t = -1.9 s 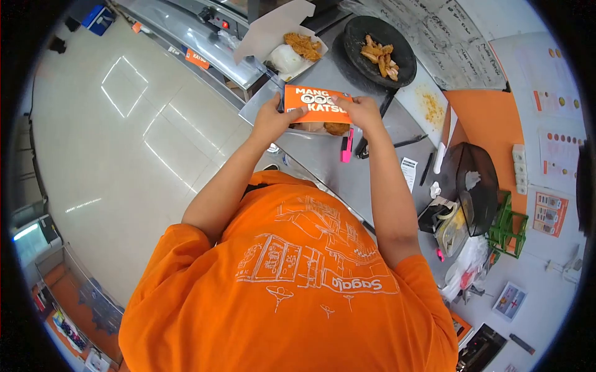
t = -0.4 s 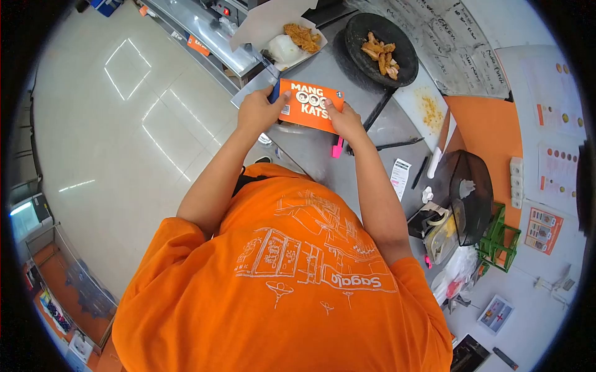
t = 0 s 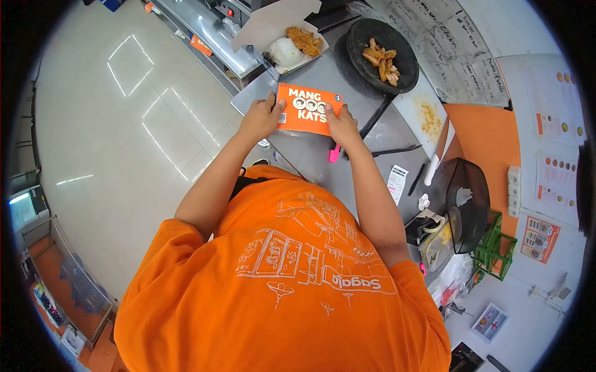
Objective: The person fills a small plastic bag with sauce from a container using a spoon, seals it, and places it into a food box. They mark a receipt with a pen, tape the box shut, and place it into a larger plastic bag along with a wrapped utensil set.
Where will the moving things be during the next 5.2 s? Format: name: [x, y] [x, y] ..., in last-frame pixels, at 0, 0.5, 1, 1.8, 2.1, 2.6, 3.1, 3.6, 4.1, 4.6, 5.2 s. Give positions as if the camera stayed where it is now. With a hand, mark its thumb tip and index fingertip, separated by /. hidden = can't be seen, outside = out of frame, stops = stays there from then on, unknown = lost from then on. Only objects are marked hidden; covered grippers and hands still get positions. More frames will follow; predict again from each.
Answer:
left hand: [284, 103]/[271, 99] [294, 129]/[302, 99] [293, 127]/[309, 110] [288, 130]/[305, 121] [306, 139]/[330, 111] [301, 129]/[329, 111] [297, 129]/[327, 112] [305, 130]/[329, 111] [310, 136]/[319, 123] [308, 134]/[315, 127] [301, 116]/[312, 97]
right hand: [328, 105]/[345, 106] [323, 138]/[324, 106] [328, 133]/[319, 111] [331, 133]/[319, 115] [329, 136]/[320, 118] [434, 235]/[424, 236] [429, 242]/[423, 241] [410, 239]/[406, 240] [332, 147]/[339, 141] [315, 134]/[329, 135] [325, 132]/[339, 126]

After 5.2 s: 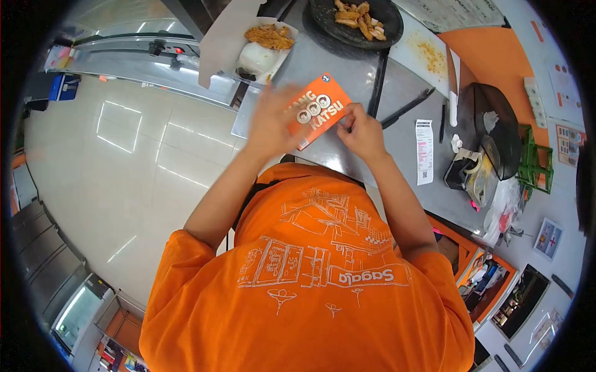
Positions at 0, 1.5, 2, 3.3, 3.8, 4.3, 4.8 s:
orange Mang Katsu food box: [263, 50] [265, 58] [264, 58] [263, 57] [261, 60] [274, 54] [296, 60]
left hand: [308, 124]/[309, 102] [245, 63]/[227, 68] [245, 63]/[219, 69] [250, 85]/[253, 65] [254, 93]/[256, 68] [274, 82]/[285, 46] [285, 81]/[308, 40]
right hand: [338, 124]/[350, 113] [275, 38]/[301, 45] [277, 41]/[293, 57] [294, 70]/[277, 48] [295, 72]/[274, 60] [306, 69]/[285, 55] [466, 192]/[471, 191]

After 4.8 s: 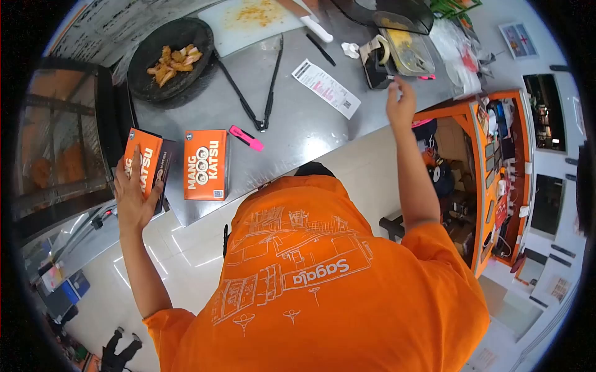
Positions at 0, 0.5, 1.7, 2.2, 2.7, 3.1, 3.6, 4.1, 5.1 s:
orange Mang Katsu food box: [146, 167] [314, 139] [303, 126] [302, 126] [298, 126] stops
large clear plastic bag: hidden hidden hidden hidden hidden [453, 39] [453, 39] [450, 37] [492, 41]
left hand: [159, 181]/[139, 147] [326, 164]/[329, 127] [331, 144]/[325, 135] [333, 145]/[331, 138] [336, 148]/[334, 141] [335, 134]/[332, 131] [379, 84]/[378, 82] [441, 78]/[445, 74] [479, 30]/[474, 26]
right hand: [391, 84]/[395, 78] [395, 65]/[390, 69] [326, 141]/[331, 127] [330, 142]/[334, 129] [334, 139]/[339, 127] [411, 115]/[409, 113] [451, 42]/[449, 37] [447, 36]/[444, 36] [499, 52]/[502, 46]

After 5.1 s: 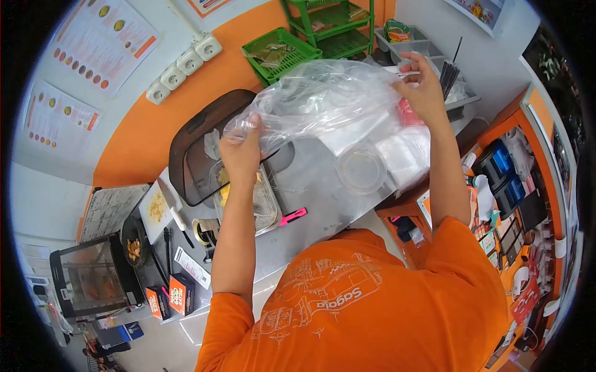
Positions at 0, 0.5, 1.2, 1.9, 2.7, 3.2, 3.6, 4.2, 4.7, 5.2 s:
large clear plastic bag: [317, 100] [306, 117] [268, 132] [317, 317] [349, 175] [301, 161] [299, 155] [303, 151] [305, 155] [304, 159]
left hand: [259, 121]/[256, 119] [266, 147]/[246, 110] [213, 193]/[176, 173] [251, 340]/[266, 332] [306, 213]/[271, 195] [263, 167]/[255, 170] [257, 164]/[258, 166] [261, 167]/[265, 165] [263, 173]/[265, 170] [260, 181]/[263, 177]
right hand: [394, 84]/[401, 54] [358, 101]/[347, 82] [358, 99]/[370, 60] [371, 258]/[376, 234] [383, 181]/[384, 145] [448, 20]/[447, 18] [403, 55]/[402, 55] [413, 38]/[410, 31] [411, 47]/[409, 45] [411, 41]/[409, 40]

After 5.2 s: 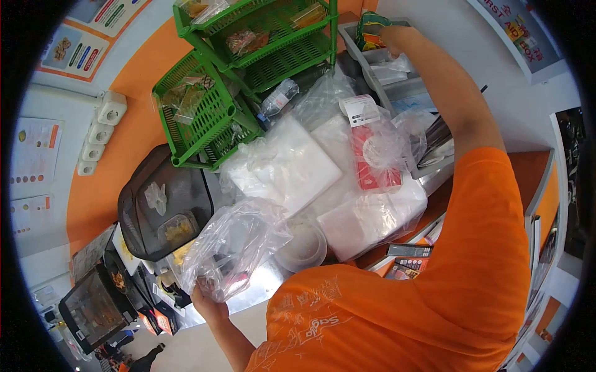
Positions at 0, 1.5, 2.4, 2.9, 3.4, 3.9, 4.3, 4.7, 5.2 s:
orange Mang Katsu food box: [165, 319] [165, 319] [165, 319] [165, 319] [167, 319] [158, 323] [194, 327] [177, 324] [168, 314]
large clear plastic bag: [233, 247] [239, 282] [196, 329] [191, 342] [192, 338] [190, 336] [189, 341] [171, 344] [160, 341]
wrapped utensil set: [392, 68] [267, 302] hidden hidden hidden hidden hidden hidden hidden
left hand: [193, 282]/[197, 271] [214, 295]/[221, 287] [201, 340]/[202, 333] [193, 344]/[193, 336] [196, 347]/[198, 339] [194, 346]/[196, 341] [189, 349]/[193, 343] [171, 351]/[174, 348] [156, 345]/[160, 345]
right hand: [397, 52]/[393, 47] [268, 284]/[259, 275] [190, 328]/[184, 314] [185, 347]/[185, 342] [171, 331]/[167, 330] [162, 338]/[144, 331] [192, 344]/[175, 336] [177, 340]/[156, 334] [168, 331]/[149, 327]

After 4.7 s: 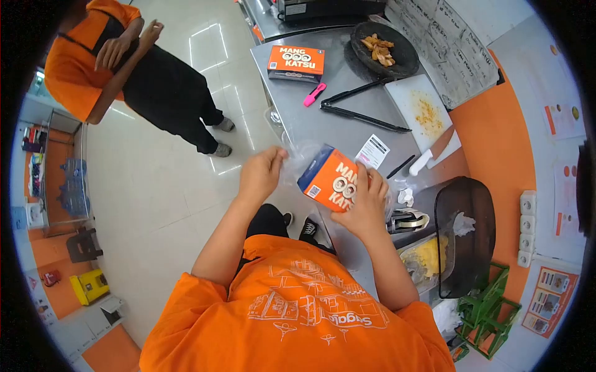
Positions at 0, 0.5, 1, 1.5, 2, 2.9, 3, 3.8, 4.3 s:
orange Mang Katsu food box: [296, 63] [296, 63] [296, 63] [296, 63] [296, 63] [316, 98] [331, 115] [336, 133] [346, 136]
orange Mang Katsu food box: [333, 180] [328, 137] [327, 136] [353, 130] [327, 140] [314, 153] stops
large clear plastic bag: [312, 170] [305, 123] [303, 105] [309, 93] [281, 93] [290, 105] [305, 112] [334, 121] [332, 107]
left hand: [287, 154]/[286, 157] [278, 85]/[271, 92] [278, 91]/[280, 76] [300, 74]/[315, 58] [257, 91]/[272, 63] [280, 74]/[292, 78] [287, 76]/[299, 82] [315, 98]/[337, 96] [310, 88]/[330, 78]
right hand: [337, 212]/[358, 165] [321, 152]/[336, 104] [313, 142]/[323, 91] [329, 137]/[349, 84] [309, 113]/[320, 82] [302, 117]/[332, 79] [317, 131]/[351, 97] [315, 152]/[342, 133] [348, 167]/[373, 143]

